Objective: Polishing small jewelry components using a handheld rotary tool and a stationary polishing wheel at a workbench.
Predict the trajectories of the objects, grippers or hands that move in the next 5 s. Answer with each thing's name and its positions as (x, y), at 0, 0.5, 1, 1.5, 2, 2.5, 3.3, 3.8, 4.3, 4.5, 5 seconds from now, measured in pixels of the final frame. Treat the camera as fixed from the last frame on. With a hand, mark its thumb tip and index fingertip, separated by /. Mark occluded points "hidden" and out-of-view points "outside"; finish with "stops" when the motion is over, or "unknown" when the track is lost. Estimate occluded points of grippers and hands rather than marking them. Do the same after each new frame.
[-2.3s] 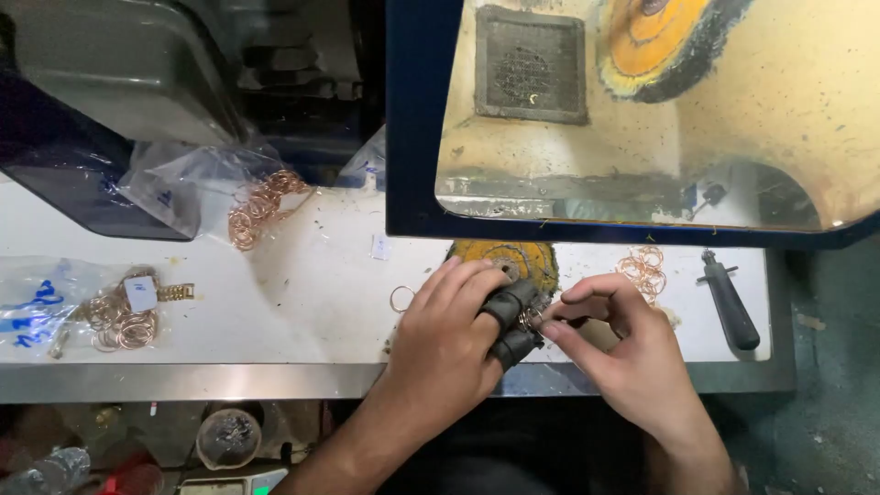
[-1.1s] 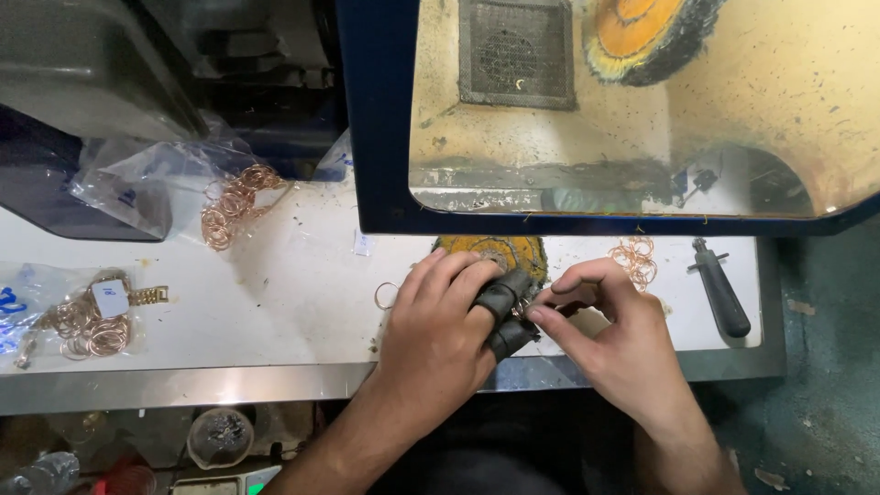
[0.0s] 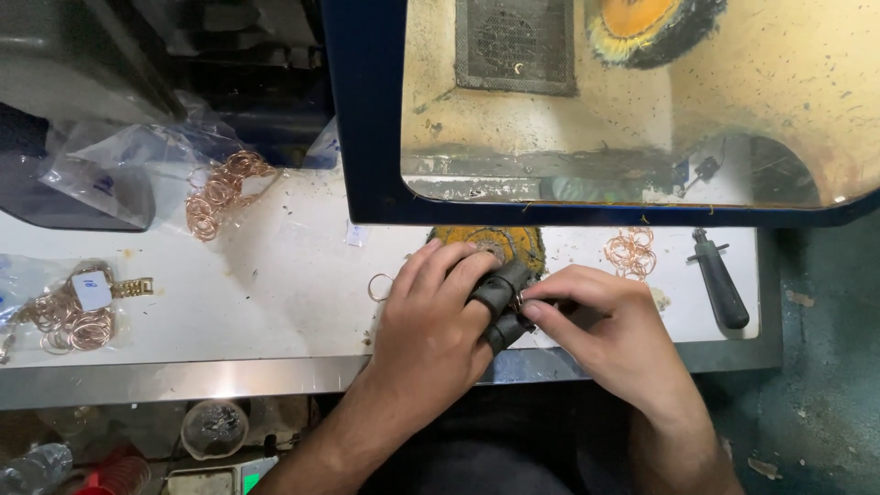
clear plastic bag with blue writing and white tag: (338, 186) (338, 186) (338, 186) (338, 186) (338, 186) (338, 186) (338, 186) hidden hidden hidden (303, 179)
left hand: (497, 315)/(499, 291) (490, 319)/(491, 302) (384, 387)/(347, 328) (426, 393)/(419, 343) (372, 350)/(383, 268) (350, 297)/(391, 302) (363, 324)/(390, 301) (374, 322)/(364, 256) (367, 319)/(332, 247) (372, 330)/(330, 241) (383, 296)/(304, 258)
right hand: (526, 308)/(522, 303) (523, 309)/(523, 312) (533, 307)/(534, 315) stops

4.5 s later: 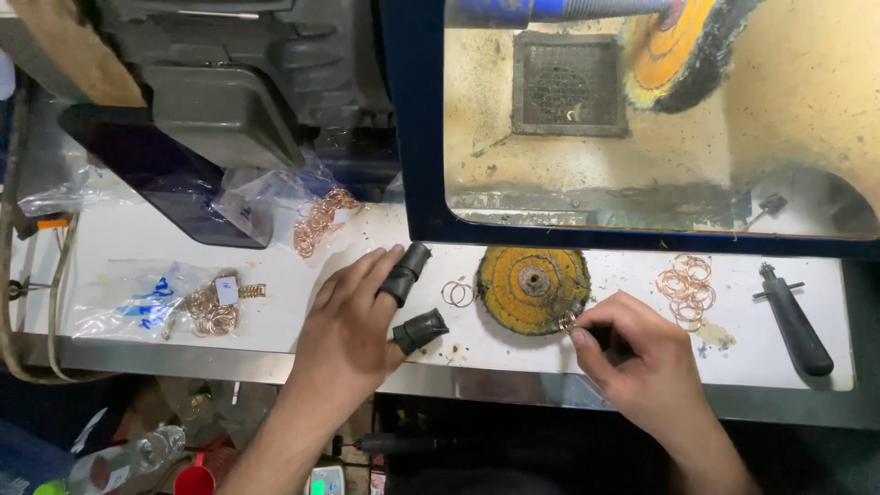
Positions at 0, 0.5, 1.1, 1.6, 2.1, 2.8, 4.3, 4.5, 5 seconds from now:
clear plastic bag with blue writing and white tag: hidden (378, 208) (394, 222) (407, 233) (275, 269) (300, 276) stops
left hand: (427, 342)/(396, 261) (437, 310)/(375, 276) (429, 409)/(429, 309) (409, 275)/(382, 259) (243, 324)/(234, 294) (338, 350)/(317, 333) (521, 341)/(529, 328) (519, 336)/(529, 323) (526, 339)/(530, 324)
right hand: (573, 331)/(577, 341) (573, 331)/(577, 340) (574, 326)/(579, 333) (580, 329)/(579, 339) (581, 327)/(581, 334) (582, 328)/(584, 334) (576, 325)/(568, 326) (560, 324)/(565, 320) (559, 332)/(558, 333)

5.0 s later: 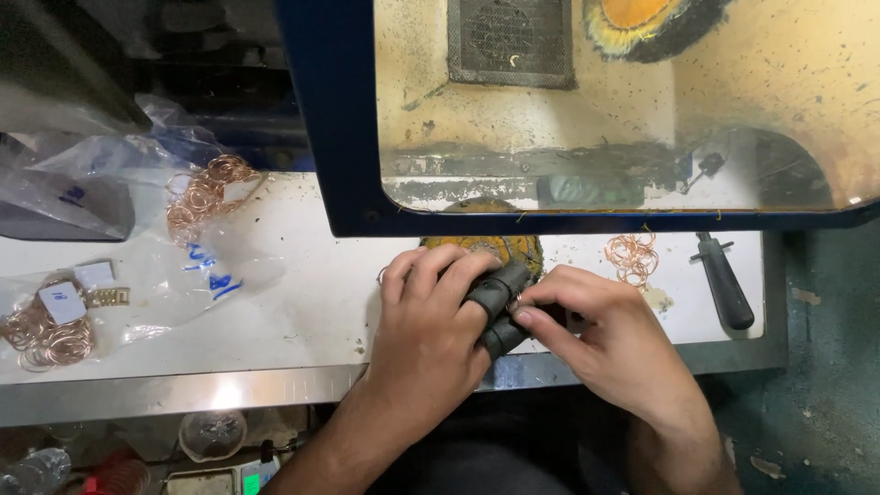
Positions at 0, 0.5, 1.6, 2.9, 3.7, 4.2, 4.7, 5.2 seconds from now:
small bunch of copper rings: (514, 304) (517, 303) (513, 304) (413, 379) (380, 349) (310, 367) (571, 294) (566, 273)
handheld rotary tool: hidden hidden hidden hidden hidden hidden (663, 265) (636, 256)
left hand: (482, 325)/(486, 309) (476, 328)/(485, 313) (471, 328)/(483, 311) (414, 405)/(399, 340) (396, 374)/(367, 315) (296, 378)/(293, 320) (549, 304)/(557, 296) (534, 281)/(546, 262)
right hand: (519, 315)/(516, 315) (528, 309)/(527, 315) (523, 307)/(525, 308) (527, 329)/(534, 269) (377, 475)/(342, 434) (424, 453)/(395, 432) (646, 284)/(672, 248) (619, 272)/(650, 239)

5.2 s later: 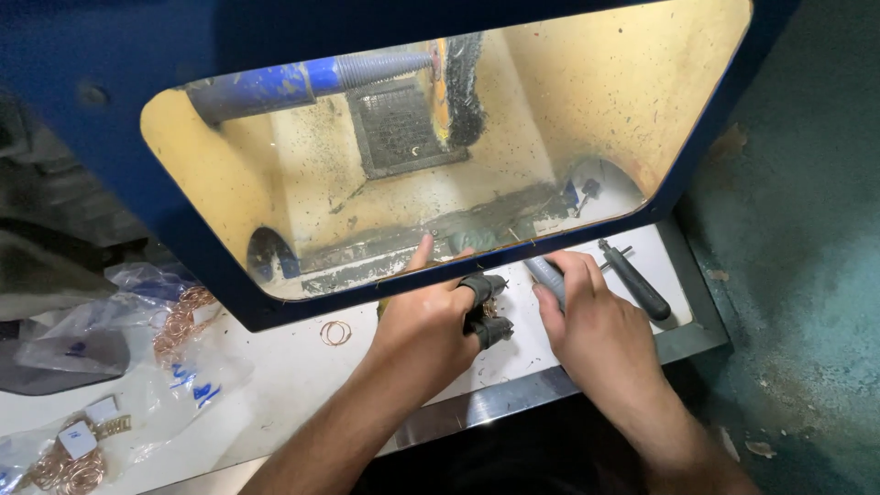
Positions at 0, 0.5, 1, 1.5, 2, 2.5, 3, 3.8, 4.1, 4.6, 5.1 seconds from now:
small bunch of copper rings: (490, 308) (471, 347) (468, 340) (469, 338) (468, 338) (471, 341) (466, 339) (468, 339) stops
handheld rotary tool: (549, 278) (519, 298) (521, 294) (535, 296) (543, 336) (529, 334) stops
left hand: (465, 321)/(471, 303) (453, 366)/(451, 349) (434, 363)/(441, 346) (433, 367)/(445, 342) (432, 364)/(444, 349) (432, 364)/(460, 322) (438, 352)/(460, 317) (469, 346)/(467, 313) (451, 351)/(466, 318) (479, 358)/(460, 333) (474, 355)/(467, 326)
right hand: (539, 295)/(556, 261) (488, 352)/(523, 279) (480, 347)/(530, 257) (507, 319)/(546, 272) (516, 348)/(537, 318) (506, 349)/(516, 315) stops

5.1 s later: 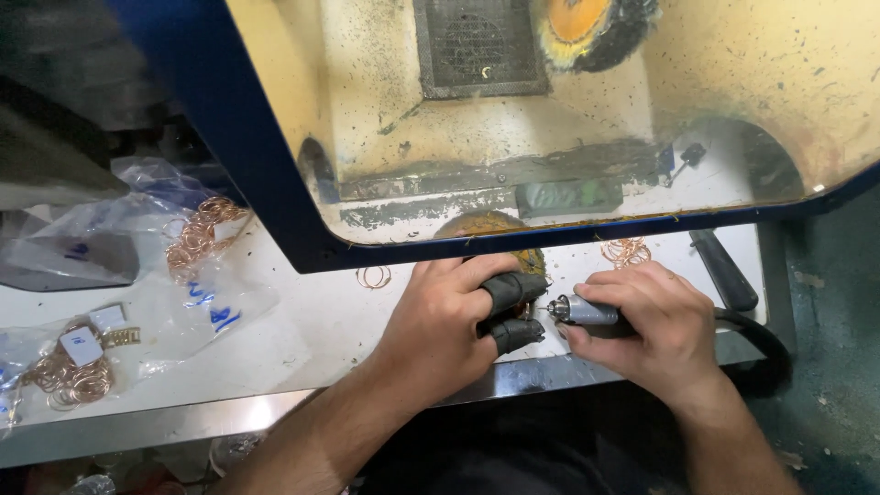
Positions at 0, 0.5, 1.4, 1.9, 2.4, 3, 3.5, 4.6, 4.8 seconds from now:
small bunch of copper rings: (528, 309) (527, 311) (528, 312) (527, 311) (528, 312) (528, 311) (527, 311) (406, 308) (384, 288)
handheld rotary tool: (593, 312) (594, 313) (593, 314) (589, 313) (594, 312) (592, 313) (592, 313) (672, 309) (675, 310)
left hand: (526, 326)/(524, 292) (531, 328)/(529, 289) (530, 331)/(526, 292) (489, 319)/(527, 290) (510, 318)/(524, 290) (526, 330)/(528, 290) (519, 326)/(521, 295) (448, 326)/(411, 277) (412, 316)/(373, 284)
right hand: (560, 322)/(585, 291) (560, 324)/(584, 290) (561, 324)/(583, 290) (558, 324)/(579, 290) (559, 324)/(580, 290) (559, 323)/(579, 292) (559, 324)/(580, 291) (639, 301)/(680, 291) (643, 298)/(684, 292)

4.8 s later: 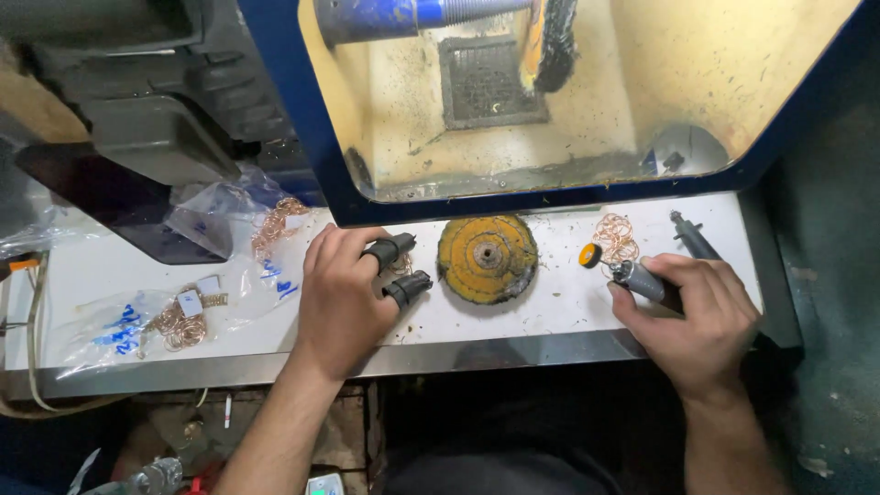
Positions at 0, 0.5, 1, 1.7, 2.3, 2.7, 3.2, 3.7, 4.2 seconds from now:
handheld rotary tool: (646, 283) (600, 363) hidden hidden hidden hidden hidden hidden hidden
few copper rings: hidden hidden hidden (630, 247) (640, 256) (501, 265) (507, 270) (505, 270) (501, 288)
left hand: (422, 287)/(392, 259) (385, 301)/(358, 265) (388, 270)/(373, 253) (382, 284)/(365, 265) (386, 287)/(368, 259) (381, 283)/(365, 253) (392, 285)/(386, 272) (485, 346)/(483, 292) (480, 330)/(489, 288)
right hand: (618, 275)/(652, 266) (571, 382)/(600, 344) (395, 422)/(381, 404) (641, 277)/(630, 248) (643, 266)/(645, 263) (511, 278)/(511, 266) (521, 275)/(518, 262) (540, 261)/(536, 242) (495, 291)/(510, 274)

